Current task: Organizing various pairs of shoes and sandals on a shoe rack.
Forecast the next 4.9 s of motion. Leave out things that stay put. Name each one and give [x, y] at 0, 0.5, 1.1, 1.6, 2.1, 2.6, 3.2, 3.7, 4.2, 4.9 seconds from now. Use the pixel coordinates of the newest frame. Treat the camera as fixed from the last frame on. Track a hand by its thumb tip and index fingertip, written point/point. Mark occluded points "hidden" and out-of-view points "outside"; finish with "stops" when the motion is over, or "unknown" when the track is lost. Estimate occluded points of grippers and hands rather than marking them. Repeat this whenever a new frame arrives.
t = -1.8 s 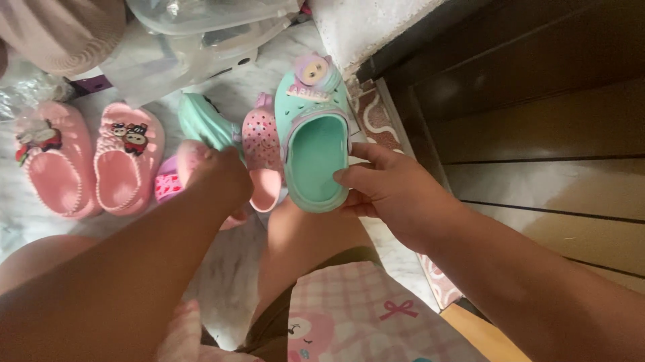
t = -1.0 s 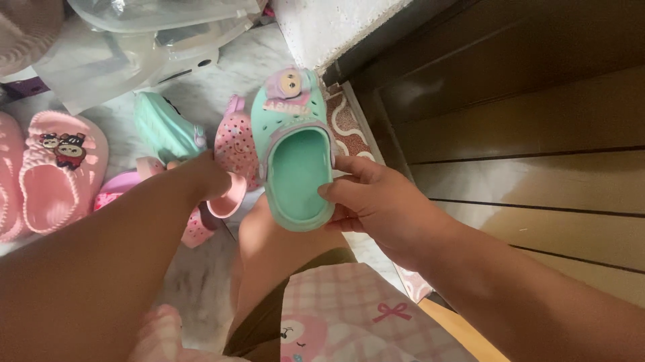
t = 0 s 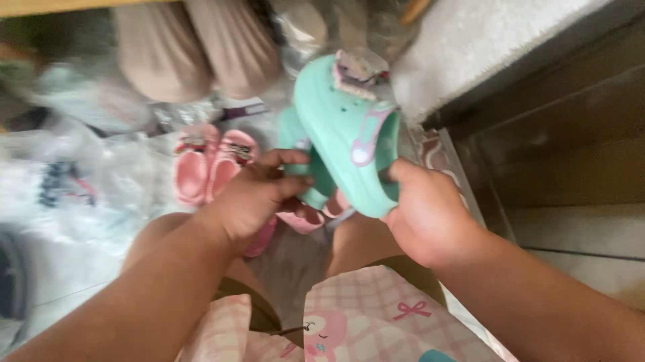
mint green clog with cartoon charm: [349, 133] [340, 145] [71, 239] hidden [103, 207] [38, 141] [150, 93] [272, 82] [284, 77] [285, 86]
left hand: [302, 183]/[307, 162] [297, 226]/[315, 188] unknown
right hand: [382, 168]/[361, 164] [362, 179]/[323, 173] [428, 187]/[374, 174] [389, 215]/[348, 190] [279, 265]/[332, 232] [301, 206]/[328, 201] [276, 164]/[334, 121] [339, 120]/[372, 100] [343, 108]/[373, 84] [341, 115]/[365, 93]

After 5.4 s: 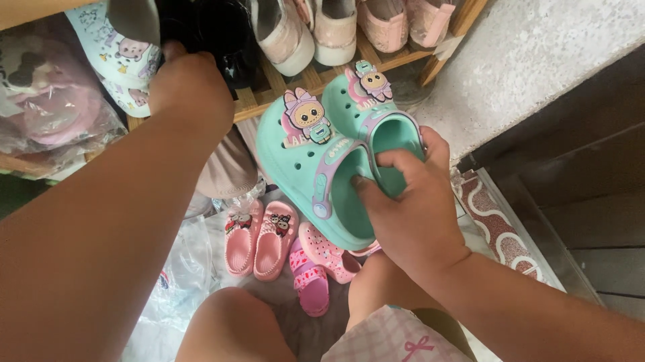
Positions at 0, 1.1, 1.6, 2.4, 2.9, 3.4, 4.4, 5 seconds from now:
glossy black shoe: [234, 45] [230, 26] [201, 46] [189, 42] [185, 46] [179, 32] stops
left hand: [210, 93]/[201, 71] [231, 66]/[221, 43] [217, 57]/[206, 36] [202, 72]/[197, 53] [195, 67]/[177, 40] [200, 55]/[184, 39] [184, 61]/[149, 25] [182, 63]/[165, 34]

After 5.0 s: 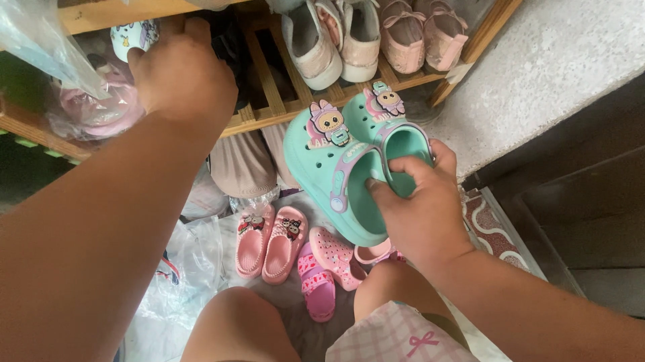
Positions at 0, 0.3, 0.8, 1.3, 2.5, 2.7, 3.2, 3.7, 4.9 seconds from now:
mint green clog with cartoon charm: [337, 174] [336, 174] [331, 160] [310, 168] [269, 153] [273, 136] [287, 148] [282, 130] [270, 120]
mint green clog with cartoon charm: [391, 137] [390, 137] [392, 125] [379, 142] [330, 131] [340, 137] [354, 132] [337, 126] [310, 131]
glossy black shoe: [224, 38] [207, 38] stops
left hand: [211, 66]/[198, 39] [226, 79]/[202, 40] [281, 162]/[296, 160] [301, 162]/[316, 154] [286, 146]/[297, 146] [290, 148]/[296, 146] [294, 125]/[318, 132] [328, 165]/[316, 125] [294, 168]/[300, 137]
right hand: [375, 186]/[389, 172] [373, 185]/[389, 171] [370, 175]/[389, 160] [366, 171]/[396, 145] [365, 168]/[366, 124] [361, 168]/[353, 136] [355, 158]/[334, 150] [346, 179]/[330, 158] [351, 87]/[349, 60]

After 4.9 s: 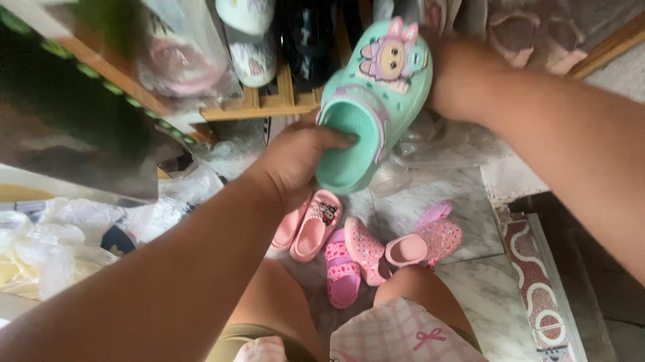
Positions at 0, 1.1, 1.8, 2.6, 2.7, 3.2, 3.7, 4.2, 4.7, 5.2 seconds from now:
mint green clog with cartoon charm: [335, 88] [387, 114] [371, 90] [372, 92] [377, 87] [363, 99] [369, 107] [376, 110] [423, 54] [423, 54]
mint green clog with cartoon charm: [373, 108] [357, 96] [356, 54] [366, 45] [370, 42] [364, 54] [374, 62] [385, 66] [376, 31] [376, 31]
pale pink and white sneaker: hidden [435, 94] hidden hidden hidden hidden hidden hidden [430, 31] [430, 31]
left hand: [349, 142]/[359, 112] [332, 116]/[339, 104] [332, 67]/[330, 70] [328, 82]/[329, 85] [332, 83]/[332, 86] [339, 87]/[340, 97] [356, 86]/[340, 83] [364, 93]/[352, 102] [347, 102]/[350, 78] [349, 79]/[330, 76]
right hand: [417, 74]/[421, 46] [440, 123]/[448, 121] [443, 124]/[454, 115] [438, 126]/[454, 99] [434, 123]/[450, 96] [419, 113]/[431, 90] [407, 111]/[413, 91] [405, 106]/[407, 87] [411, 107]/[436, 74] [411, 124]/[471, 43]

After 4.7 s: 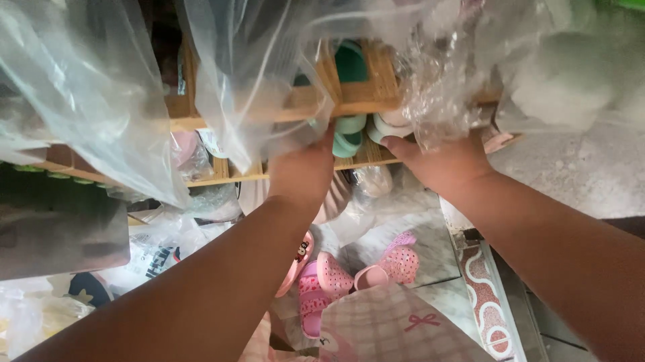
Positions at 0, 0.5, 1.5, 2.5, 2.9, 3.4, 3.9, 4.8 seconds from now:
pink bow mary jane shoe: hidden [455, 92] hidden [422, 104] [430, 96] hidden hidden [437, 86]
pink bow mary jane shoe: hidden [491, 96] hidden [457, 113] [461, 106] [444, 129] [447, 138] [444, 57]
left hand: [327, 143]/[328, 121] [326, 125]/[309, 121] [364, 160]/[360, 158] [407, 124]/[408, 100] [418, 120]/[415, 97] [429, 106]/[427, 88] [423, 116]/[419, 98] [412, 143]/[409, 101]
right hand: [388, 144]/[407, 113] [389, 160]/[433, 87] [438, 197]/[460, 154] [447, 141]/[472, 98] [458, 123]/[462, 116] [447, 128]/[447, 113] [441, 135]/[433, 127] [434, 156]/[432, 141]

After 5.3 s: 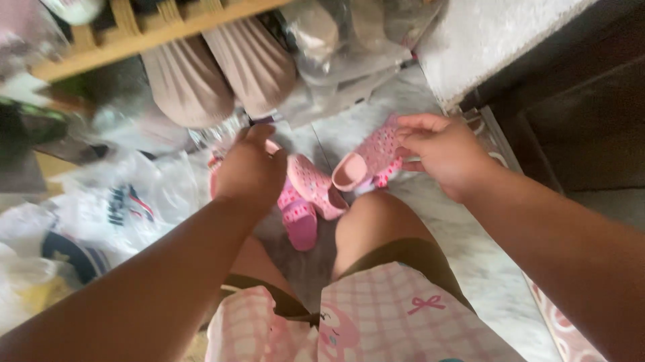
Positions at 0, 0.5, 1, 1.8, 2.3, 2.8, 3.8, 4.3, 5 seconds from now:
pink speckled clog: [315, 187] [315, 187] [293, 160] [329, 162] [289, 172] [302, 168] [291, 165] [308, 139] outside
pink speckled clog: [369, 159] [369, 159] [369, 159] [369, 159] [369, 159] [335, 150] [322, 153] [350, 133] [493, 4]
left hand: [280, 149]/[269, 126] [281, 183]/[279, 171] [296, 192]/[299, 188] [330, 195]/[332, 186] [328, 196]/[337, 186] [339, 201]/[350, 190] [323, 201]/[324, 190] [359, 199]/[364, 186] [433, 112]/[454, 79]
right hand: [402, 138]/[397, 125] [401, 140]/[394, 125] [389, 152]/[385, 140] [388, 175]/[381, 157] [395, 176]/[392, 150] [388, 179]/[381, 155] [394, 186]/[385, 153] [396, 151]/[387, 157] [482, 59]/[469, 41]

